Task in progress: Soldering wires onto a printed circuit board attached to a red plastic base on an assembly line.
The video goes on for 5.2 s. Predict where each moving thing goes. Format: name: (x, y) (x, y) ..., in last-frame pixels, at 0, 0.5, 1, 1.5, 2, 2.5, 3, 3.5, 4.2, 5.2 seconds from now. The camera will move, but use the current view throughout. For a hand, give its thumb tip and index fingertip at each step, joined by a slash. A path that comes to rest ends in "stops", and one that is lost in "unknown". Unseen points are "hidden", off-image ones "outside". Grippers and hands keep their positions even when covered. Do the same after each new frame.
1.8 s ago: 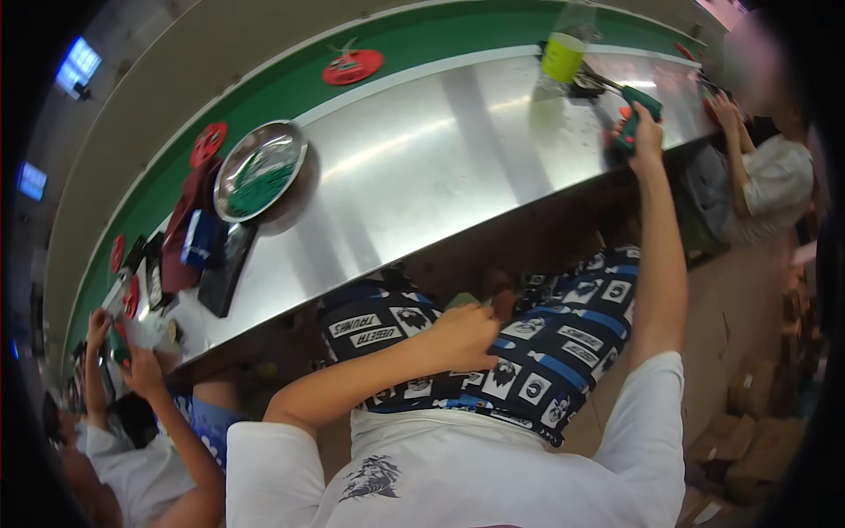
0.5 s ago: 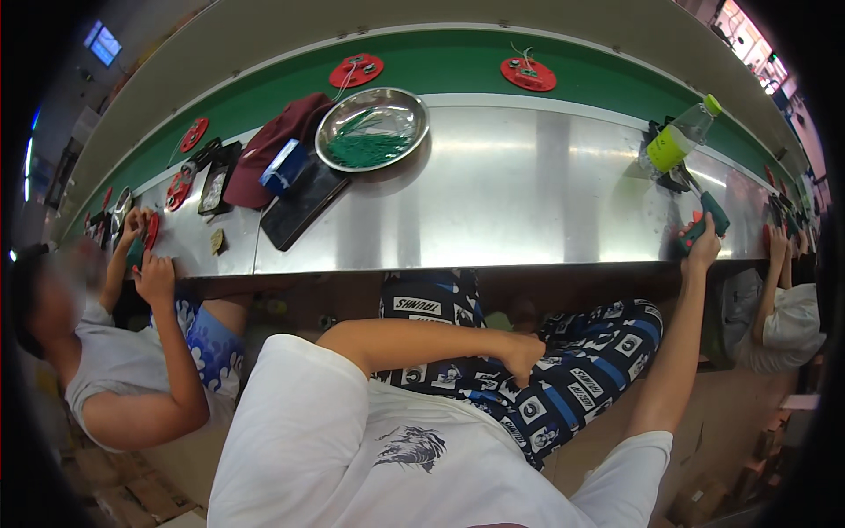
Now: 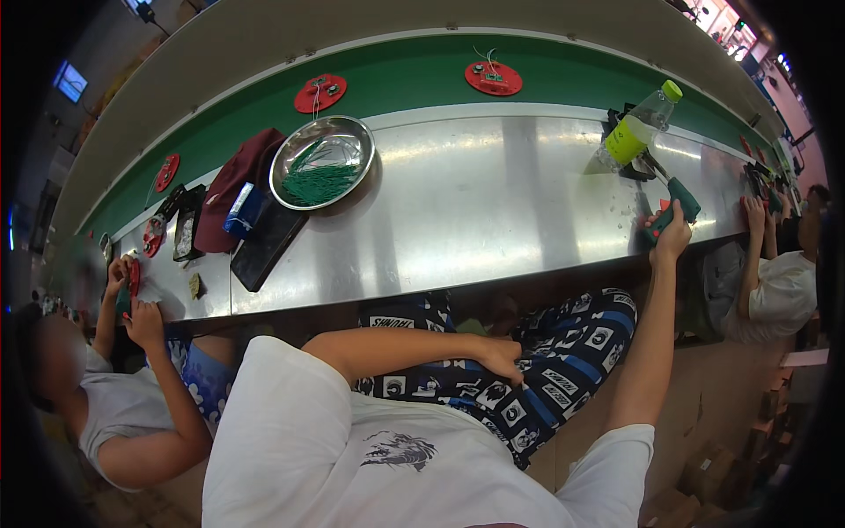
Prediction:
green soldering gun: (677, 202) (678, 200) (678, 200) (677, 203) (688, 210) (697, 218) (652, 193) (594, 194) (577, 259) (588, 248)
round red base with circuit board: (321, 92) (321, 92) (321, 92) (321, 92) (396, 79) (462, 190) (452, 207) stops
left hand: (515, 384)/(508, 373) (525, 370)/(509, 364) (495, 376)/(494, 368) (504, 374)/(500, 366) (398, 64)/(381, 66) (458, 176)/(455, 174) (358, 160)/(356, 154) (390, 157)/(399, 147) (438, 210)/(439, 205) (436, 207)/(440, 201)
right hand: (677, 200)/(663, 203) (677, 198)/(664, 203) (678, 198)/(665, 203) (678, 200)/(663, 206) (687, 209)/(673, 211) (686, 212)/(677, 210) (630, 198)/(629, 179) (566, 209)/(568, 186) (558, 284)/(560, 253) (574, 271)/(571, 241)

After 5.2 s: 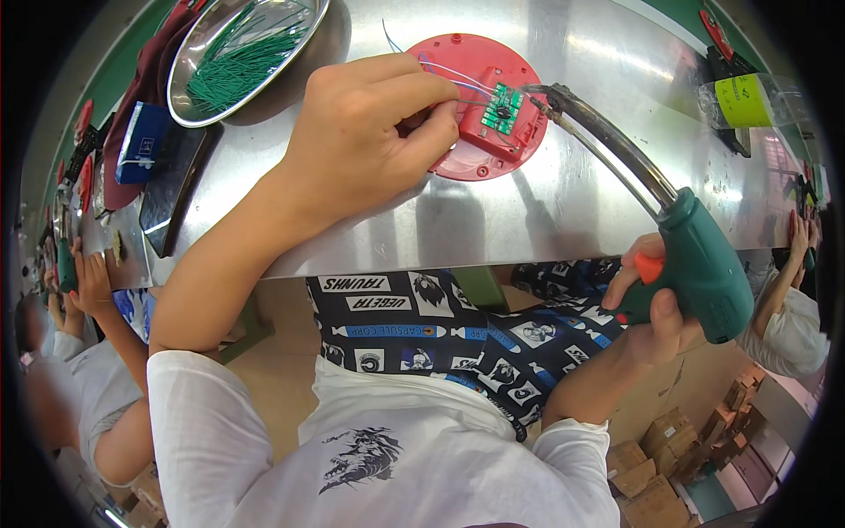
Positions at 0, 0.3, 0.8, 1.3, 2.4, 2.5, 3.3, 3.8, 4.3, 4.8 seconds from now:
green soldering gun: (697, 257) (676, 254) (692, 253) (675, 247) (690, 262) (690, 262) (669, 253) (706, 258) (727, 250) (738, 253)
thin green wire: (470, 103) (472, 103) (473, 101) (473, 100) hidden hidden (477, 105) (478, 106) (480, 105) (421, 99)
left hand: (443, 105)/(453, 95) (445, 104)/(455, 93) (446, 102)/(456, 91) (446, 101)/(456, 91) (413, 58)/(446, 39) (424, 69)/(456, 53) (457, 109)/(469, 95) (460, 111)/(468, 98) (459, 108)/(469, 95) (448, 105)/(458, 52)
right hand: (671, 293)/(667, 224) (648, 291)/(647, 230) (660, 290)/(662, 221) (648, 284)/(648, 222) (657, 292)/(667, 218) (653, 294)/(666, 219) (631, 290)/(640, 227) (677, 289)/(678, 220) (700, 264)/(686, 213) (702, 241)/(707, 205)

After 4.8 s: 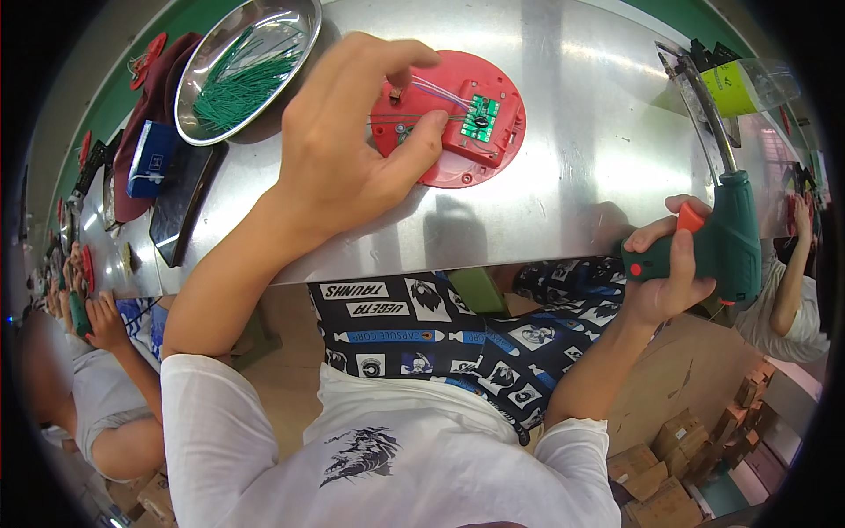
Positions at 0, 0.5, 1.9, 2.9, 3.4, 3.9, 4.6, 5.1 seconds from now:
green soldering gun: (726, 240) (728, 224) (793, 134) outside (682, 17) (677, 8) outside (690, 171)
round red base with circuit board: (449, 119) (491, 123) outside stops
round red base with circuit board: hidden outside (431, 83) (455, 81) stops
thin green wire: (403, 116) (439, 113) hidden hidden hidden hidden hidden hidden
left hand: (429, 120)/(433, 70) (446, 166)/(473, 54) (426, 31)/(423, 6) (294, 44)/(289, 42) (290, 19)/outside (311, 15)/outside (352, 3)/outside (433, 93)/(438, 82)
right hand: (688, 231)/(692, 196) (702, 209)/(703, 190) (767, 104)/(751, 81) outside (644, 15)/(635, 20) (624, 1)/(625, 17) outside (660, 207)/(656, 138)

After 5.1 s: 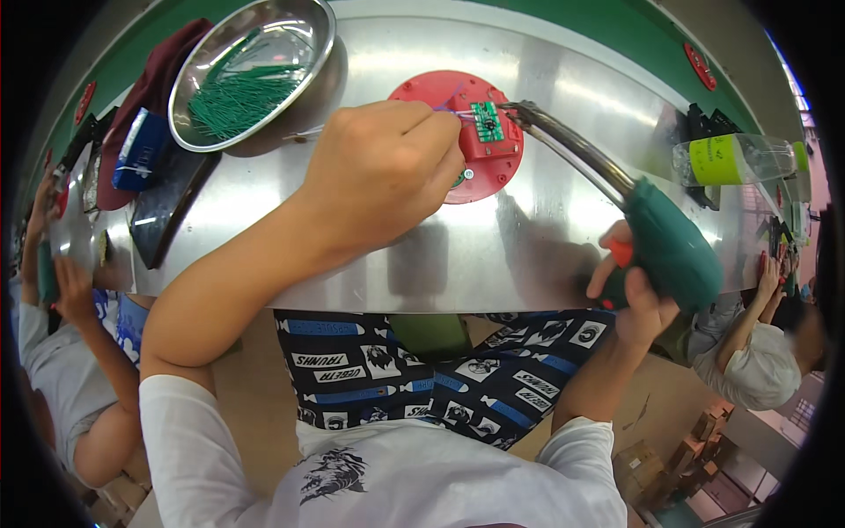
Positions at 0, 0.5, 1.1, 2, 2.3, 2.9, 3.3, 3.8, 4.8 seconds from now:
green soldering gun: (667, 244) (661, 244) (667, 234) (660, 241) (655, 240) (653, 231) (674, 229) (686, 231) (707, 251)
left hand: (443, 141)/(450, 132) (448, 144)/(461, 134) (446, 146)/(457, 137) (432, 98)/(475, 71) (439, 128)/(459, 114) (447, 139)/(459, 124) (450, 141)/(458, 126) (441, 138)/(452, 122) (585, 11)/outside
right hand: (633, 275)/(641, 209) (629, 287)/(623, 237) (641, 267)/(643, 205) (628, 271)/(642, 210) (618, 276)/(630, 210) (617, 274)/(621, 213) (646, 257)/(651, 203) (663, 251)/(655, 210) (687, 245)/(684, 221)

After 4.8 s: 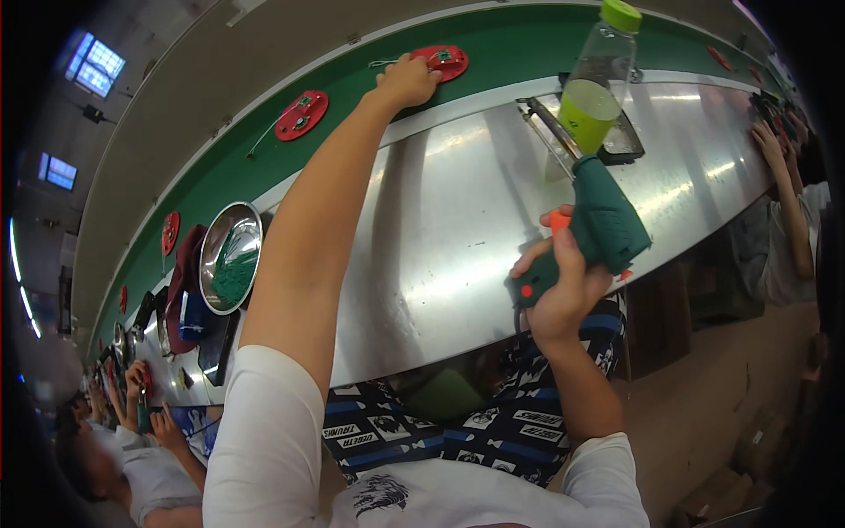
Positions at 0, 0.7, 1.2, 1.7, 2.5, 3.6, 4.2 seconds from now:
green soldering gun: (602, 214) (591, 198) (570, 187) (552, 197) (515, 280) (518, 249) (528, 250)
round red base with circuit board: (437, 63) (343, 257) (332, 276) stops
thin green wire: hidden hidden hidden hidden (341, 270) (341, 271) (323, 275)
left hand: (434, 72)/(419, 60) (334, 262)/(327, 247) (265, 245)/(262, 245) (248, 243)/(243, 237) (337, 282)/(334, 275) (336, 281)/(333, 275) (316, 273)/(311, 267)
right hand: (563, 229)/(561, 205) (559, 215)/(555, 198) (548, 204)/(544, 190) (523, 222)/(523, 195) (493, 328)/(501, 259) (507, 299)/(505, 241) (509, 293)/(512, 238)

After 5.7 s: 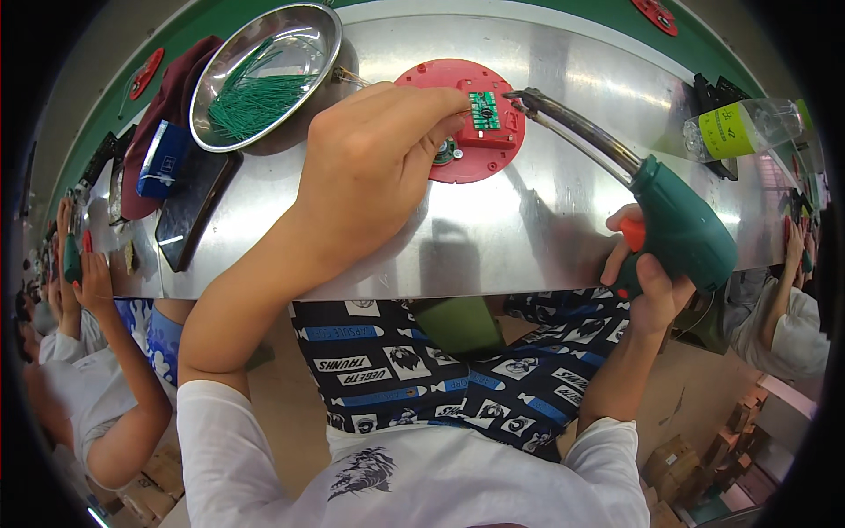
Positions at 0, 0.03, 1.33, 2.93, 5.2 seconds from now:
green soldering gun: (679, 222) (678, 221) (686, 203) (706, 198) hidden
round red base with circuit board: (457, 120) (457, 120) (457, 120) outside hidden
left hand: (446, 120)/(467, 103) (445, 121)/(462, 106) (451, 140)/(457, 124) outside (328, 43)/(330, 39)
right hand: (646, 257)/(655, 188) (643, 257)/(653, 187) (661, 237)/(654, 185) (689, 202)/(670, 184) unknown

